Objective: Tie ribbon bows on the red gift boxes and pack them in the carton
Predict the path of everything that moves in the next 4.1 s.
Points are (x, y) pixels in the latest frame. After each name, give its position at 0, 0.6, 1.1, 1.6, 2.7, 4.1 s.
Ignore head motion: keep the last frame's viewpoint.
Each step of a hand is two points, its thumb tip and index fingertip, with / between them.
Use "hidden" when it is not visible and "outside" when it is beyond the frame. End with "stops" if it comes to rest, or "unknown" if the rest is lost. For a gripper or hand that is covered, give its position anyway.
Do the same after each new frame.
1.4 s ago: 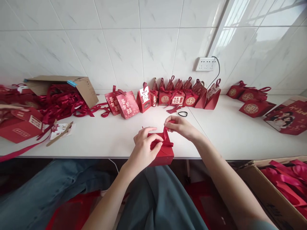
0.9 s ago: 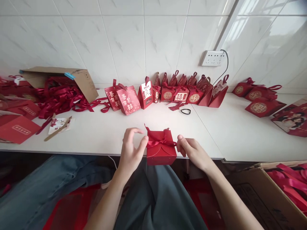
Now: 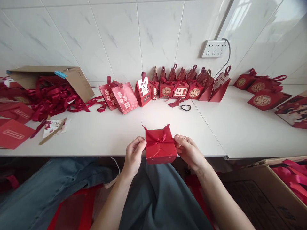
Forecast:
red gift box with gold emblem and ribbon bow: (160, 146) (160, 146) (162, 135) (168, 137) (169, 139) (187, 149)
left hand: (145, 140)/(141, 150) (135, 134)/(140, 132) (124, 138)/(129, 141) (154, 142)/(152, 149) (142, 164)/(143, 165) (164, 156)/(168, 145)
right hand: (174, 136)/(183, 147) (173, 159)/(182, 152) (195, 136)/(192, 139) (187, 138)/(183, 151) (194, 164)/(192, 165) (186, 165)/(220, 127)

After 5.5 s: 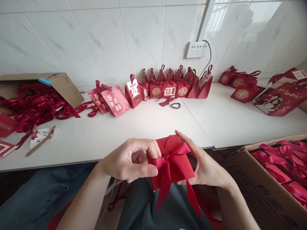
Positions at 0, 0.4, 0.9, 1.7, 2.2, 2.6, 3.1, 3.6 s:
red gift box with gold emblem and ribbon bow: (173, 162) (174, 158) (173, 156) (176, 152) (183, 159) (184, 158) (194, 150) (233, 129)
left hand: (159, 169)/(150, 169) (161, 158)/(156, 161) (154, 152)/(147, 159) (167, 157)/(166, 155) (198, 184)/(212, 189) (189, 185)/(209, 188) (147, 137)/(149, 135) (173, 137)/(172, 126)
right hand: (176, 181)/(177, 130) (178, 177)/(181, 129) (180, 172)/(184, 129) (180, 168)/(190, 127) (190, 164)/(211, 130) (188, 167)/(211, 130) (195, 164)/(222, 125) (249, 137)/(247, 119)

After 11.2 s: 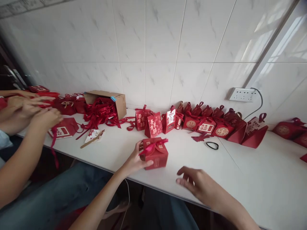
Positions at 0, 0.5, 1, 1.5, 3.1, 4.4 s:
red gift box with gold lettering and ribbon: (154, 153) (187, 177) (186, 177) (198, 175) (180, 177) (175, 170)
left hand: (153, 160)/(146, 140) (171, 170)/(169, 161) (170, 167)/(165, 177) (138, 141)/(137, 144) unknown
right hand: (178, 177)/(177, 179) (216, 165)/(211, 179) (203, 164)/(206, 176) (270, 154)/(272, 165) (184, 193)/(186, 168) unknown

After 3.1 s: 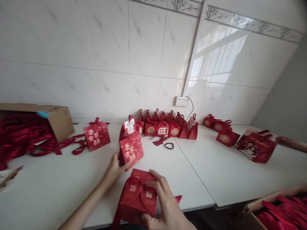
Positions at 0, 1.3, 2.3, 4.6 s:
red gift box with gold lettering and ribbon: (139, 197) (133, 190) (134, 184) (134, 184)
pink floral gift pouch: (97, 136) (97, 136) (97, 136) (132, 147)
red triangular gift box with white tag: (129, 129) (129, 129) (128, 132) (201, 146)

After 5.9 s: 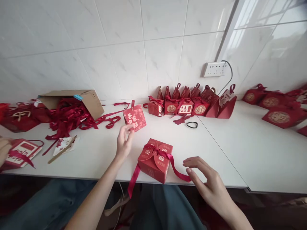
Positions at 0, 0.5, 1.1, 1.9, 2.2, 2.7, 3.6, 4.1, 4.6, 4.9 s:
red gift box with gold lettering and ribbon: (155, 160) (164, 168) (165, 170) (166, 170) (167, 171) (167, 172) (166, 172) (166, 173) (165, 178) (164, 184)
left hand: (133, 130)/(133, 125) (154, 151)/(155, 152) (159, 157)/(159, 161) (157, 157)/(158, 160) (156, 157)/(158, 161) (161, 155)/(163, 158) (159, 157)/(160, 159) (127, 127)/(133, 130) (124, 125)/(115, 140) (137, 114)/(130, 132)
right hand: (187, 166)/(181, 167) (170, 154)/(169, 159) (169, 158)/(168, 161) (171, 160)/(171, 162) (173, 159)/(172, 162) (170, 160)/(169, 160) (166, 163)/(172, 164) (169, 159)/(171, 158) (176, 127)/(175, 136) (178, 120)/(177, 125)

